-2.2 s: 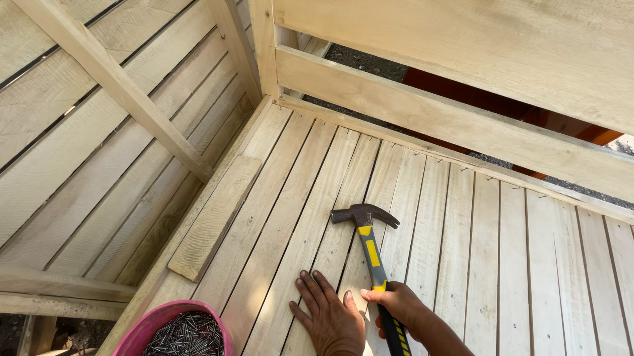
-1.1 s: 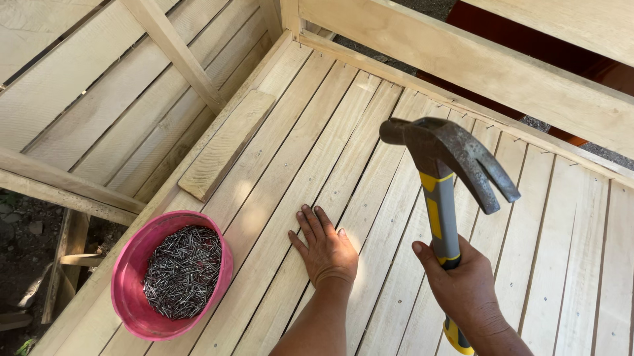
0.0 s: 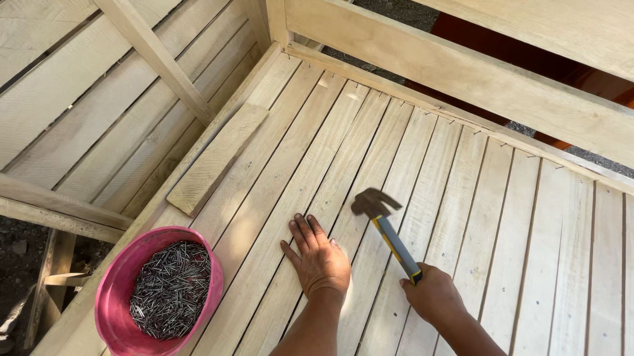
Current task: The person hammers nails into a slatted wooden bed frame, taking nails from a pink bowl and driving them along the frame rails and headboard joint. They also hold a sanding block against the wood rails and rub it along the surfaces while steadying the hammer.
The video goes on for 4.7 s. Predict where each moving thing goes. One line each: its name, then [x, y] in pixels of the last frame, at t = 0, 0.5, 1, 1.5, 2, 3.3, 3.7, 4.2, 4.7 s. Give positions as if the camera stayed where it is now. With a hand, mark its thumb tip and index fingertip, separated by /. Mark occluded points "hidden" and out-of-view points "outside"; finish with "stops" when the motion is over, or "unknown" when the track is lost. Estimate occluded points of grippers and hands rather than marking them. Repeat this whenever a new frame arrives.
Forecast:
claw hammer with yellow and grey handle: [396, 247] [423, 268] [424, 268] [434, 234] [438, 231] [445, 212] [442, 197] [449, 168] [453, 173]
left hand: [332, 242]/[308, 219] [359, 249]/[311, 216] [358, 248]/[314, 215] [358, 250]/[313, 216] [355, 249]/[312, 215] [331, 248]/[293, 218] [317, 270]/[281, 239] [331, 259]/[294, 227] [332, 252]/[296, 217]
right hand: [399, 274]/[410, 275] [420, 294]/[434, 299] [423, 301]/[433, 297] [425, 260]/[439, 265] [415, 265]/[439, 271] [410, 244]/[420, 259] [412, 236]/[427, 247] [413, 216]/[423, 219] [423, 213]/[433, 214]

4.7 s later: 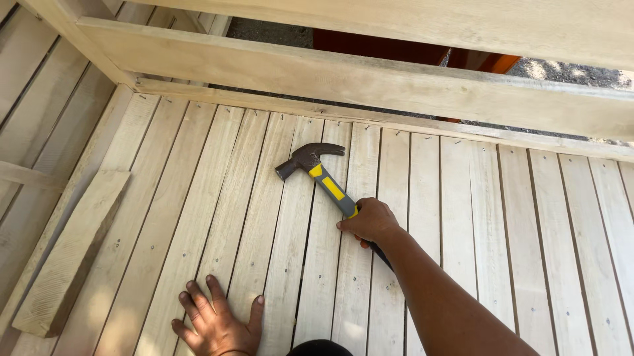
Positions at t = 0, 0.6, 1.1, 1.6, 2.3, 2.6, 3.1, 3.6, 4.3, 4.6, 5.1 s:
claw hammer with yellow and grey handle: [337, 193] [326, 212] [316, 198] stops
tapered wooden block: [73, 251] [73, 251] [73, 251] [73, 251] [73, 251] [73, 251] [73, 251] [73, 251] [73, 251] [73, 251] [90, 246]
left hand: [259, 296]/[206, 274] [283, 251]/[272, 212] [289, 243]/[274, 199] [271, 223]/[231, 189] [271, 241]/[247, 195] [281, 232]/[254, 183] [318, 214]/[271, 183] [324, 228]/[288, 196] [295, 213]/[284, 198] [174, 202]/[154, 174] [143, 230]/[90, 218]
right hand: [339, 227]/[353, 222] [333, 257]/[350, 221] [333, 282]/[354, 214] [331, 290]/[344, 202] [316, 233]/[335, 194] [313, 228]/[333, 188] [333, 247]/[345, 203] [341, 274]/[357, 218] [344, 254]/[359, 215] [337, 250]/[362, 218] [342, 240]/[358, 227]

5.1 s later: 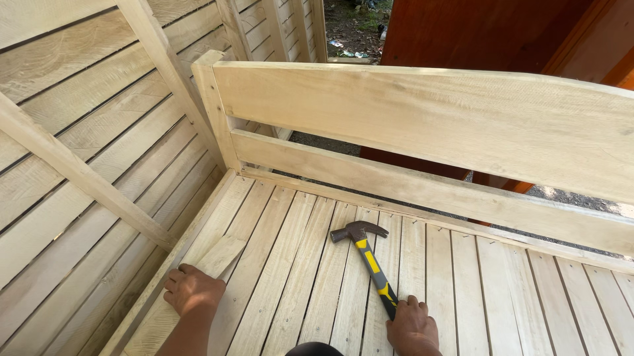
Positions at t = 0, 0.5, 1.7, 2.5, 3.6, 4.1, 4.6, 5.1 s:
claw hammer with yellow and grey handle: [374, 268] [369, 271] [517, 305] [531, 318] [574, 332] [581, 334] [596, 350] [593, 348]
tapered wooden block: [193, 288] [267, 250] [471, 295] [492, 301] [529, 321] [571, 284] [588, 308] [587, 302]
left hand: [216, 286]/[177, 268] [262, 271]/[248, 239] [448, 281]/[463, 294] [460, 282]/[473, 293] [507, 298]/[506, 310] [563, 265]/[535, 247] outside/[584, 313] [560, 340]/[590, 304]
right hand: [388, 323]/[401, 313] [365, 321]/[365, 313] [482, 346]/[495, 352] outside outside outside outside outside

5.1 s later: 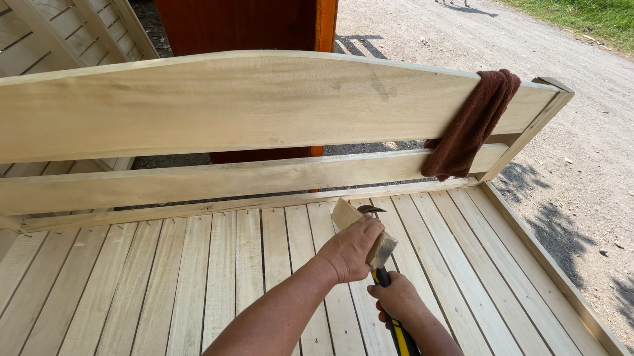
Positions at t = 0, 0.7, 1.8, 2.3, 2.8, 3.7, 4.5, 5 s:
claw hammer with yellow and grey handle: [377, 265] [371, 253] [373, 255] [374, 253] [398, 196] [379, 220] [382, 311] [365, 289]
tapered wooden block: [363, 231] [353, 188] [374, 196] [364, 203] [345, 206] [345, 211] [346, 206] [344, 196]
left hand: [373, 267]/[382, 229] [370, 201]/[351, 171] [387, 213]/[367, 186] [374, 223]/[361, 179] [362, 211]/[345, 172] [360, 219]/[342, 180] [364, 210]/[343, 166] [358, 205]/[346, 150]
right hand: [369, 289]/[377, 292] [367, 290]/[377, 294] [372, 294]/[381, 296] [372, 291]/[380, 295] [394, 258]/[409, 259] [380, 275]/[397, 275] [374, 323]/[375, 334] [363, 313]/[365, 323]

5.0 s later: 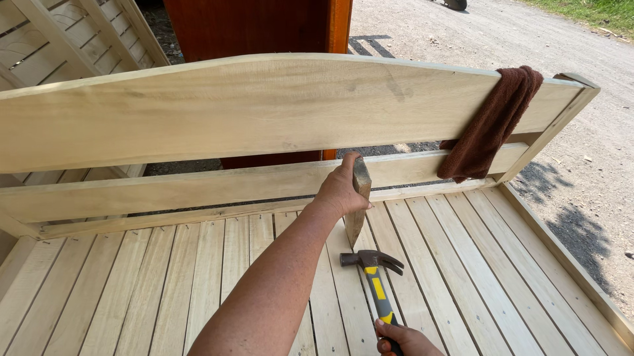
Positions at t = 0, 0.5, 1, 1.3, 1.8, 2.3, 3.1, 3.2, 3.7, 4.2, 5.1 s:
claw hammer with yellow and grey handle: [380, 295] [425, 235] [416, 210] [409, 216] [414, 203] [412, 223] [377, 295] [369, 288] [367, 284] [420, 232] [409, 237]
left hand: [374, 209]/[360, 152] [380, 211]/[360, 170] [380, 215]/[363, 177] [379, 212]/[362, 174] [379, 214]/[361, 176] [376, 217]/[359, 178] [375, 214]/[357, 175] [375, 214]/[356, 175] [377, 213]/[358, 173] [374, 215]/[357, 179] [374, 222]/[360, 184]
right hand: [380, 319]/[381, 330] [409, 283]/[425, 291] [409, 267]/[431, 275] [406, 273]/[426, 275] [405, 264]/[429, 273] [401, 277]/[414, 287] [370, 323]/[378, 333] [364, 317]/[374, 326] [358, 311]/[366, 318] [403, 282]/[417, 292] [408, 292]/[427, 305]

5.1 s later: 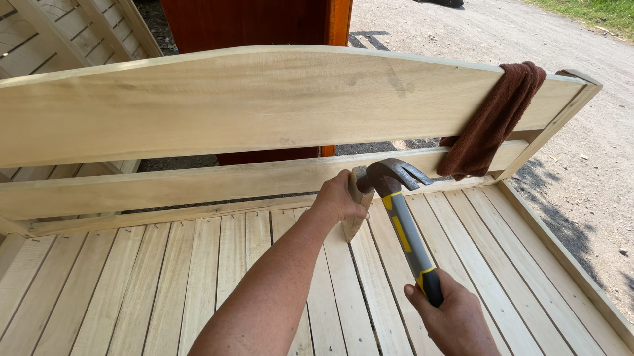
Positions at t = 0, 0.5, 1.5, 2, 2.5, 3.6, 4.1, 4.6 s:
claw hammer with yellow and grey handle: [408, 235] [374, 295] [358, 272] [378, 303] [394, 231] [376, 225] [399, 221] [392, 222]
left hand: [373, 220]/[359, 181] [365, 200]/[367, 149] [362, 182]/[354, 153] [362, 199]/[358, 161] [362, 203]/[347, 155] [362, 200]/[350, 157] [364, 202]/[355, 157] [366, 204]/[356, 160]
right hand: [407, 291]/[426, 304] [400, 341]/[411, 333] [390, 303]/[387, 298] [418, 337]/[412, 323] [393, 263]/[402, 265] [379, 251]/[390, 258] [397, 246]/[410, 256] [393, 244]/[406, 252]

